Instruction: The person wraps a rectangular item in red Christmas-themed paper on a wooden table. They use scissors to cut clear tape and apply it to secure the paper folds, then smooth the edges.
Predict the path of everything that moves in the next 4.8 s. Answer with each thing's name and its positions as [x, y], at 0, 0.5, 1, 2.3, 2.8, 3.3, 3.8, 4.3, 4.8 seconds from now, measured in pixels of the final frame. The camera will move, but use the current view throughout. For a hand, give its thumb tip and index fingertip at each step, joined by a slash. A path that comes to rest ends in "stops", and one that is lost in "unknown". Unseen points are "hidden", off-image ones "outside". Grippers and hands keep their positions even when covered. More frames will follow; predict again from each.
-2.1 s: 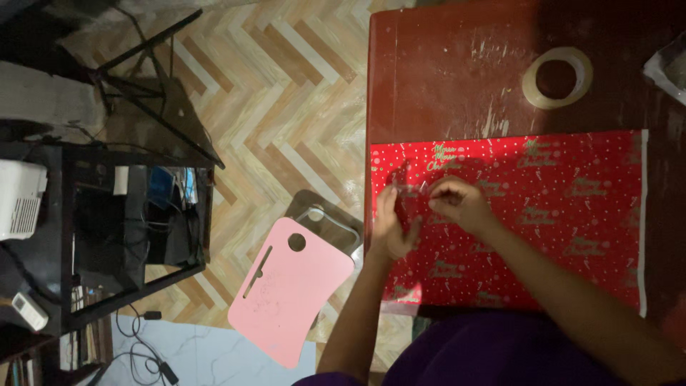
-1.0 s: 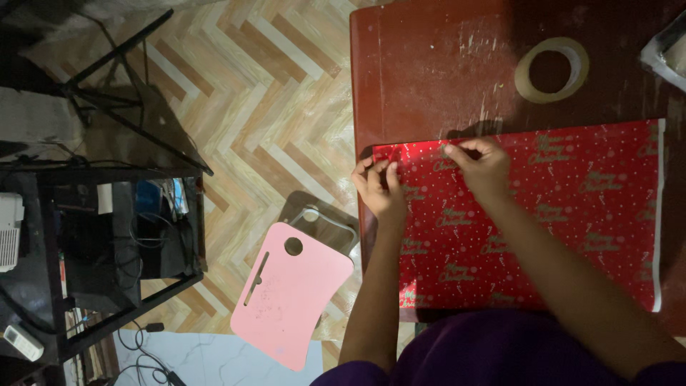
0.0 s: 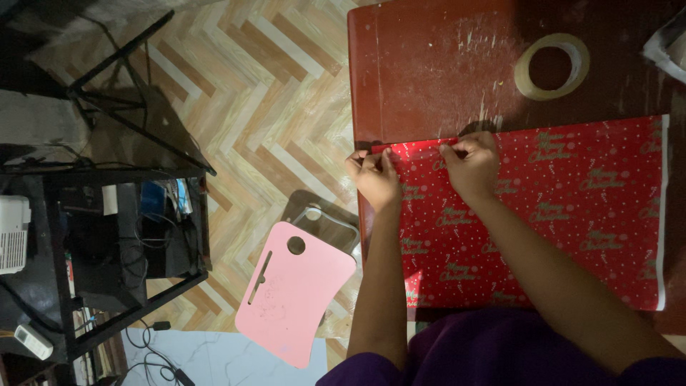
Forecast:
red Christmas wrapping paper sleeve: [522, 219] [522, 219] [522, 219] [522, 219] [522, 219] [517, 217] [519, 214] [526, 241] [540, 217]
left hand: [386, 150]/[381, 155] [378, 156]/[371, 155] [393, 151]/[367, 148] [447, 183]/[406, 152] [531, 169]/[530, 136] [532, 242]/[509, 212] [408, 294]/[373, 304] [472, 307]/[434, 290] [441, 291]/[415, 289]
right hand: [443, 147]/[452, 152] [450, 144]/[465, 148] [440, 143]/[463, 140] [491, 178]/[499, 148] [534, 177]/[541, 152] [566, 207]/[581, 172] [550, 222]/[563, 186] [632, 313]/[611, 271] [652, 263]/[676, 253]

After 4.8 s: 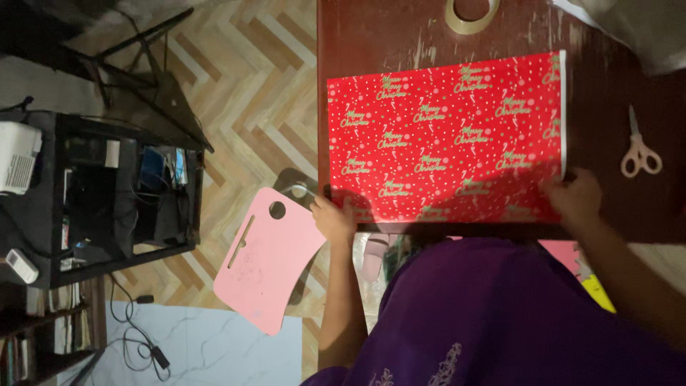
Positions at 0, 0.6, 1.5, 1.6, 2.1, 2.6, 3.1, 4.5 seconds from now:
red Christmas wrapping paper sleeve: [447, 144] [388, 131] [390, 128] [400, 130] [369, 155] [376, 156] [388, 96] [437, 54]
roll of clear tape: [472, 9] [472, 9] [528, 16] [549, 28] [553, 18] [565, 99] [594, 101] [594, 101]
left hand: [348, 198]/[326, 197] [354, 245]/[348, 239] [391, 219]/[395, 221] [386, 227]/[389, 226] [366, 251]/[362, 250] [347, 261]/[344, 239] [288, 80]/[266, 44] [397, 157]/[374, 127]
right hand: [545, 182]/[569, 175] [489, 79]/[490, 71] [511, 46]/[518, 49] [533, 58]/[542, 59] [533, 61]/[547, 55] [533, 119]/[547, 112] [475, 104]/[495, 74] [505, 143]/[506, 139]

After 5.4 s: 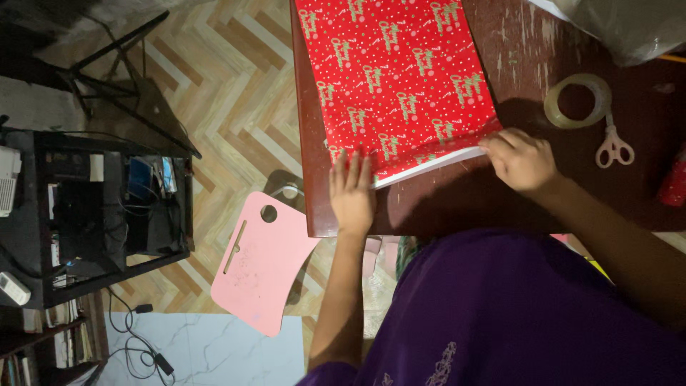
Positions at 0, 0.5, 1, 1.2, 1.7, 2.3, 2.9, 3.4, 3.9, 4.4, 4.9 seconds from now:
red Christmas wrapping paper sleeve: [394, 80] [404, 74] [405, 94] [408, 95] [411, 97] [408, 99] [398, 97] [397, 83] [397, 74] [387, 86] [389, 82]
left hand: [364, 181]/[363, 158] [383, 177]/[380, 147] [404, 193]/[394, 163] [404, 209]/[352, 176] [404, 198]/[359, 172] [374, 207]/[375, 174] [366, 204]/[346, 177] [371, 199]/[353, 182] [352, 182]/[348, 169] [345, 193]/[338, 186] [376, 175]/[324, 175]
right hand: [487, 148]/[483, 144] [418, 204]/[411, 172] [411, 191]/[405, 179] [415, 184]/[414, 172] [406, 191]/[401, 169] [440, 210]/[415, 201] [471, 189]/[479, 155] [499, 151]/[502, 140] [503, 145]/[502, 138] [480, 161]/[475, 154] [388, 170]/[383, 163]

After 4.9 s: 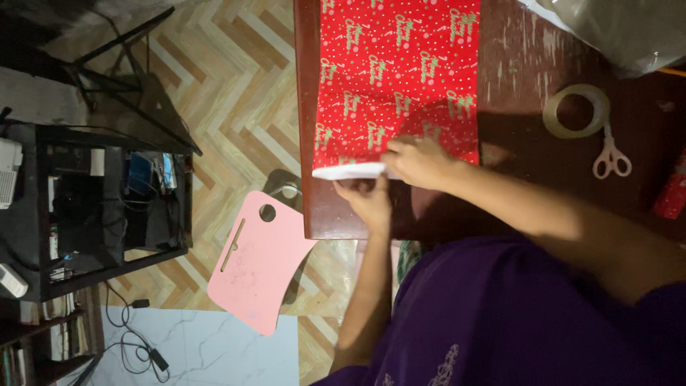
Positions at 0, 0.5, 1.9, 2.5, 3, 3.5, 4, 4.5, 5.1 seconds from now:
red Christmas wrapping paper sleeve: [397, 75] [395, 76] [379, 62] [377, 63] [376, 65] [374, 66] [373, 61] [383, 59] [383, 68]
left hand: [381, 171]/[328, 172] [413, 192]/[403, 180] [430, 164]/[422, 127] [424, 161]/[418, 137] [423, 162]/[416, 137] [423, 166]/[414, 127] [408, 143]/[419, 114] [413, 115]/[408, 109] [392, 109]/[390, 103]
right hand: [393, 167]/[388, 159] [466, 118]/[461, 109] [458, 143]/[474, 106] [453, 149]/[467, 113] [449, 152]/[471, 105] [445, 148]/[465, 109] [450, 141]/[477, 107] [492, 112]/[495, 85] [501, 98]/[502, 73]

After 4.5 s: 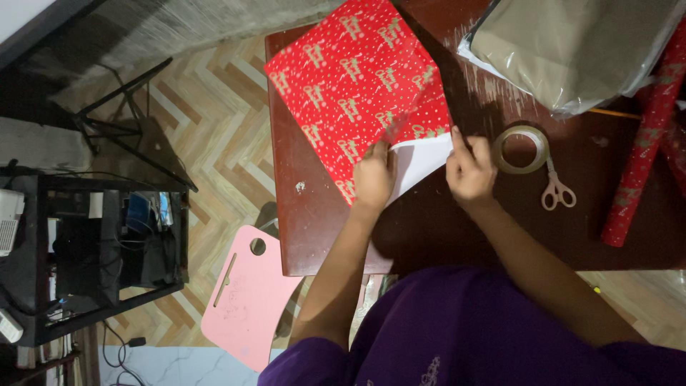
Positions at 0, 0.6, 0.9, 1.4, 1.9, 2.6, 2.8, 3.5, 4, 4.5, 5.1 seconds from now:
red Christmas wrapping paper sleeve: [362, 105] [362, 113] [353, 128] [345, 123] [341, 130] [346, 135] [345, 134] [366, 138] [366, 130] [362, 126] [372, 131]
left hand: [391, 151]/[386, 147] [371, 147]/[369, 142] [359, 146]/[356, 146] [379, 161]/[377, 157] [401, 207]/[397, 197] [328, 251]/[329, 219] [330, 227]/[314, 214] [326, 232]/[330, 217] [333, 225]/[321, 225] [326, 217]/[322, 225] [323, 235]/[327, 220]
right hand: [456, 150]/[455, 128] [463, 139]/[461, 118] [455, 148]/[437, 135] [440, 164]/[444, 136] [449, 180]/[445, 159] [460, 192]/[439, 182] [447, 169]/[454, 149] [469, 178]/[456, 167] [462, 180]/[466, 172] [453, 173]/[465, 171] [463, 188]/[461, 178]

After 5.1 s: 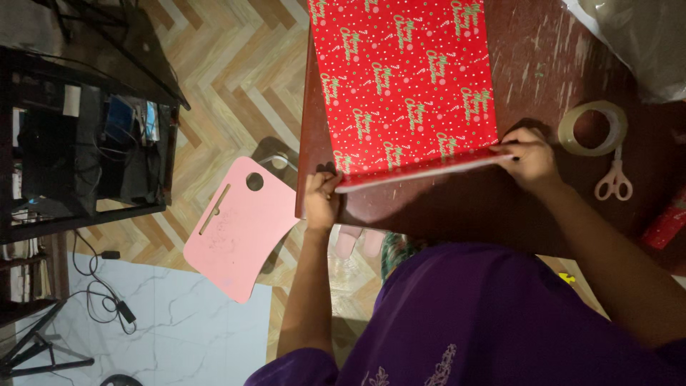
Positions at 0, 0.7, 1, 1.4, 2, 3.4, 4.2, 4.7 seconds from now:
red Christmas wrapping paper sleeve: [407, 79] [403, 73] [404, 74] [401, 72] [401, 71] [405, 66] [402, 65] [397, 65]
left hand: [333, 190]/[342, 174] [338, 171]/[334, 176] [352, 179]/[336, 177] [346, 175]/[335, 176] [343, 161]/[336, 174] [345, 163]/[332, 172] [338, 170]/[336, 171] [341, 172]/[334, 172]
right hand: [493, 160]/[495, 148] [485, 142]/[502, 143] [487, 153]/[501, 143] [489, 142]/[500, 138] [489, 132]/[501, 140] [494, 132]/[504, 138] [489, 140]/[503, 135] [489, 131]/[504, 133]

